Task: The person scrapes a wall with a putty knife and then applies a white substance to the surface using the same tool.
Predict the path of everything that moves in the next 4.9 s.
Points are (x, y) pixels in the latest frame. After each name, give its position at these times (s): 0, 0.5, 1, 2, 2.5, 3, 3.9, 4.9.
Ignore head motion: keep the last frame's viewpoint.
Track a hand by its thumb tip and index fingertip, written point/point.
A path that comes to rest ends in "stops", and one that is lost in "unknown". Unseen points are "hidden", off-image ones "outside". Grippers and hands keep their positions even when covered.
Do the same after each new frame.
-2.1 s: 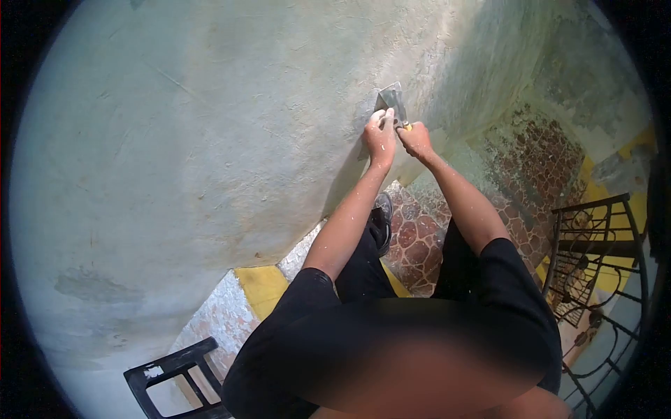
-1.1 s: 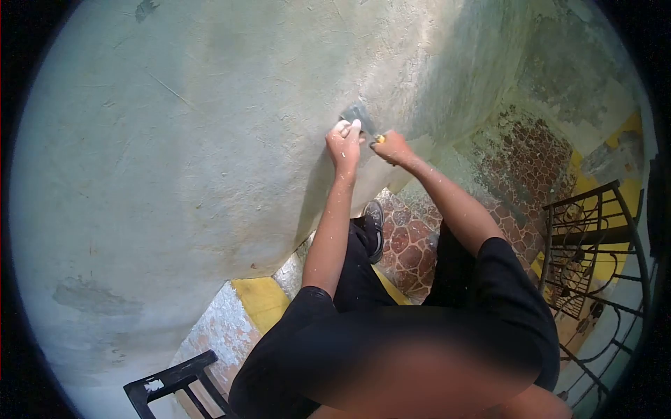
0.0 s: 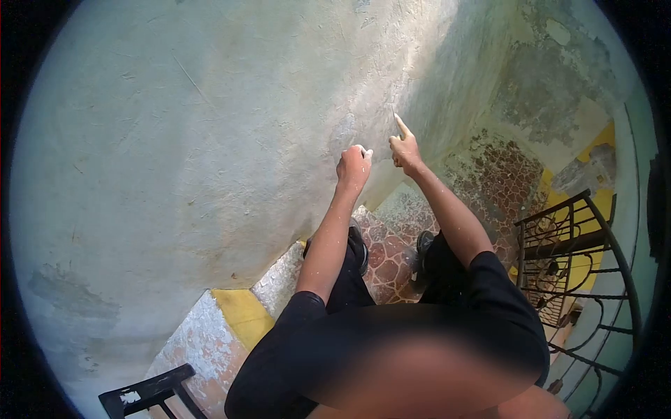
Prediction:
putty knife with yellow handle: (399, 126) (412, 83) (414, 89) (417, 91) (417, 89) (431, 77) (379, 206) (357, 228)
left hand: (371, 152)/(365, 157) (380, 147)/(374, 150) (385, 147)/(378, 150) (403, 130)/(394, 127) (417, 124)/(406, 121) (404, 127)/(395, 130) (338, 187)/(339, 188) (350, 211)/(346, 205)
right hand: (396, 140)/(398, 116) (405, 100)/(411, 79) (409, 106)/(412, 84) (414, 107)/(414, 88) (415, 106)/(416, 85) (429, 94)/(431, 77) (384, 218)/(390, 209) (357, 237)/(356, 235)

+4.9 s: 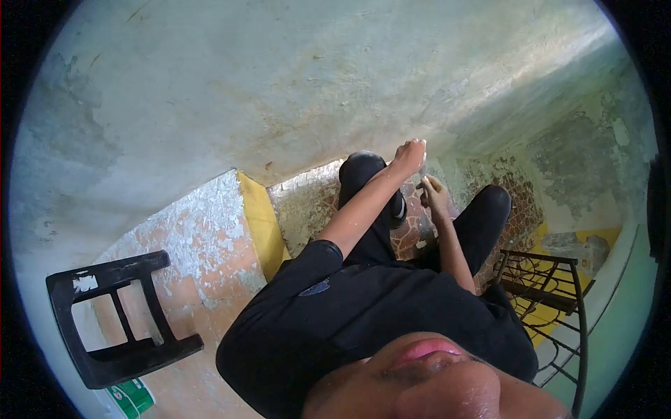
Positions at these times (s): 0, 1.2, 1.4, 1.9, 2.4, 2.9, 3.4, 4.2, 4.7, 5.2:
putty knife with yellow handle: (423, 173) (442, 129) (442, 130) (435, 137) (437, 151) (426, 146) (416, 141) (418, 137) (433, 133) (434, 147)
left hand: (423, 155)/(420, 148) (431, 127)/(432, 129) (431, 130)/(430, 130) (421, 135)/(419, 136) (430, 142)/(427, 143) (423, 139)/(419, 145) (417, 136)/(412, 139) (418, 134)/(414, 136) (437, 130)/(433, 131) (439, 146)/(431, 143)
right hand: (422, 180)/(419, 178) (461, 128)/(458, 135) (461, 132)/(458, 139) (454, 136)/(452, 143) (444, 153)/(438, 154) (432, 149)/(426, 157) (417, 143)/(414, 161) (417, 143)/(415, 160) (425, 136)/(417, 139) (436, 148)/(430, 165)

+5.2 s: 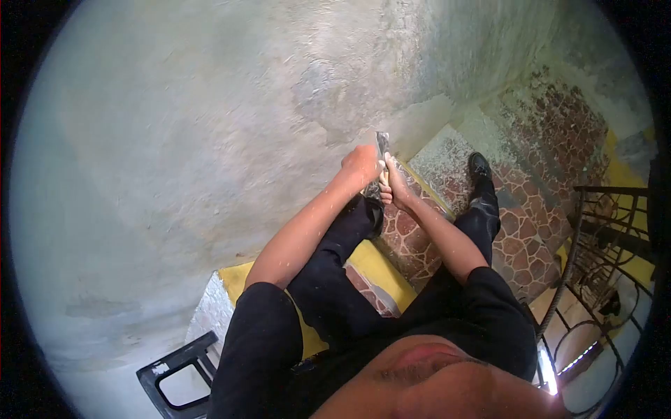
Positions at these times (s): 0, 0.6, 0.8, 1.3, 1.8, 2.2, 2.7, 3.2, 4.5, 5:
putty knife with yellow handle: (384, 155) (329, 175) (253, 179) (230, 174) (234, 168) (230, 166) (231, 162) (236, 151) (231, 170) (216, 180)
left hand: (382, 156)/(372, 157) (318, 155)/(327, 156) (226, 164)/(247, 159) (207, 174)/(225, 167) (203, 174)/(221, 169) (204, 171)/(220, 166) (204, 168)/(221, 165) (213, 160)/(225, 157) (211, 171)/(229, 173) (198, 181)/(215, 180)
right hand: (389, 154)/(389, 182) (327, 197)/(332, 210) (258, 192)/(273, 212) (241, 182)/(262, 205) (257, 184)/(267, 196) (252, 192)/(258, 203) (250, 189)/(258, 198) (248, 176)/(256, 186) (240, 178)/(259, 201) (225, 187)/(244, 211)

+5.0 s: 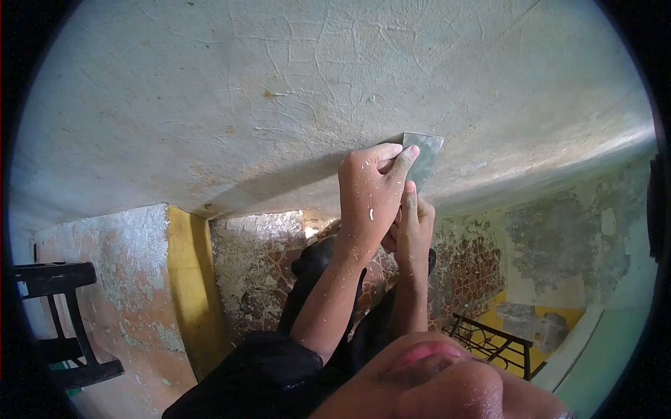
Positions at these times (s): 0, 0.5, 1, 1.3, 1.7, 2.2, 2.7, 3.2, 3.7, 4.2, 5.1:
putty knife with yellow handle: (418, 169) (401, 173) (401, 178) (401, 180) (399, 179) (398, 175) (402, 177) (397, 177) (406, 176) (410, 173) (410, 169)
left hand: (415, 152)/(403, 160) (397, 158)/(388, 167) (394, 157)/(388, 170) (393, 159)/(391, 165) (395, 154)/(386, 176) (398, 151)/(388, 173) (397, 148)/(395, 162) (400, 149)/(396, 157) (406, 146)/(406, 158) (407, 145)/(408, 154) (407, 141)/(408, 145)
right hand: (411, 180)/(400, 215) (399, 187)/(392, 225) (398, 191)/(390, 229) (395, 194)/(385, 231) (389, 191)/(372, 223) (384, 188)/(355, 211) (390, 189)/(368, 212) (382, 186)/(354, 212) (392, 184)/(369, 211) (399, 184)/(380, 207) (397, 182)/(378, 205)

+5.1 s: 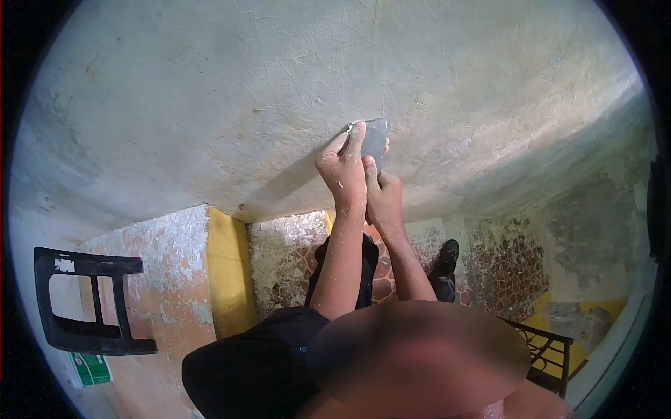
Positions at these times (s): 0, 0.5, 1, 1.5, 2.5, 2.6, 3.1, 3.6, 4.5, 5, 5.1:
putty knife with yellow handle: (373, 148) (375, 145) (376, 116) (440, 192) (370, 154) (371, 155) (368, 156) (376, 153) stops
left hand: (358, 125)/(366, 129) (358, 124)/(366, 129) (359, 93)/(369, 111) (421, 171)/(412, 175) (359, 134)/(359, 152) (362, 135)/(361, 149) (365, 135)/(363, 142) (370, 130)/(372, 132) (372, 128)/(378, 134) stops
right hand: (365, 159)/(361, 183) (368, 156)/(367, 179) (369, 128)/(360, 157) (433, 200)/(421, 219) (375, 160)/(377, 193) (374, 163)/(375, 194) (368, 166)/(362, 195) (374, 163)/(367, 192) (372, 164)/(363, 186) stops

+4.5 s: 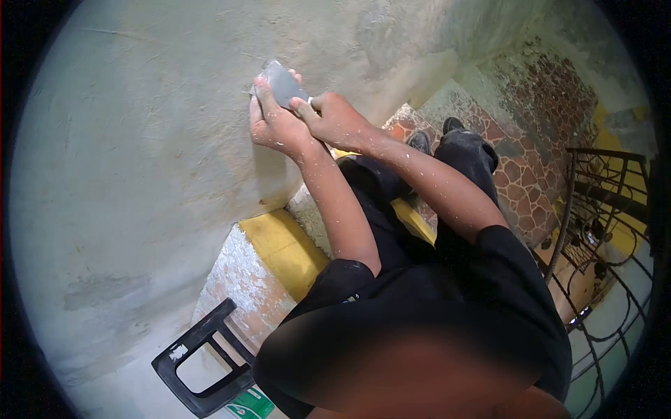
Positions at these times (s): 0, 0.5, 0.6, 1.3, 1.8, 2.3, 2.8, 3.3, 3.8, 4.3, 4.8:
putty knife with yellow handle: (289, 92) (291, 91) (290, 91) (285, 91) (266, 69) (382, 17) (403, 61) (339, 76) (315, 87) (313, 90) (292, 39)
left hand: (259, 81)/(274, 76) (260, 78)/(274, 76) (260, 78)/(274, 76) (253, 79)/(267, 76) (238, 69)/(259, 73) (342, 52)/(350, 54) (379, 47)/(381, 47) (308, 60)/(316, 57) (288, 74)/(294, 68) (287, 70)/(292, 68) (264, 25)/(277, 24)
right hand: (291, 104)/(310, 122) (293, 104)/(310, 123) (292, 104)/(310, 122) (288, 103)/(307, 122) (267, 82)/(285, 97) (379, 28)/(394, 57) (395, 85)/(402, 91) (353, 100)/(364, 110) (320, 103)/(342, 121) (314, 105)/(333, 127) (298, 73)/(319, 97)

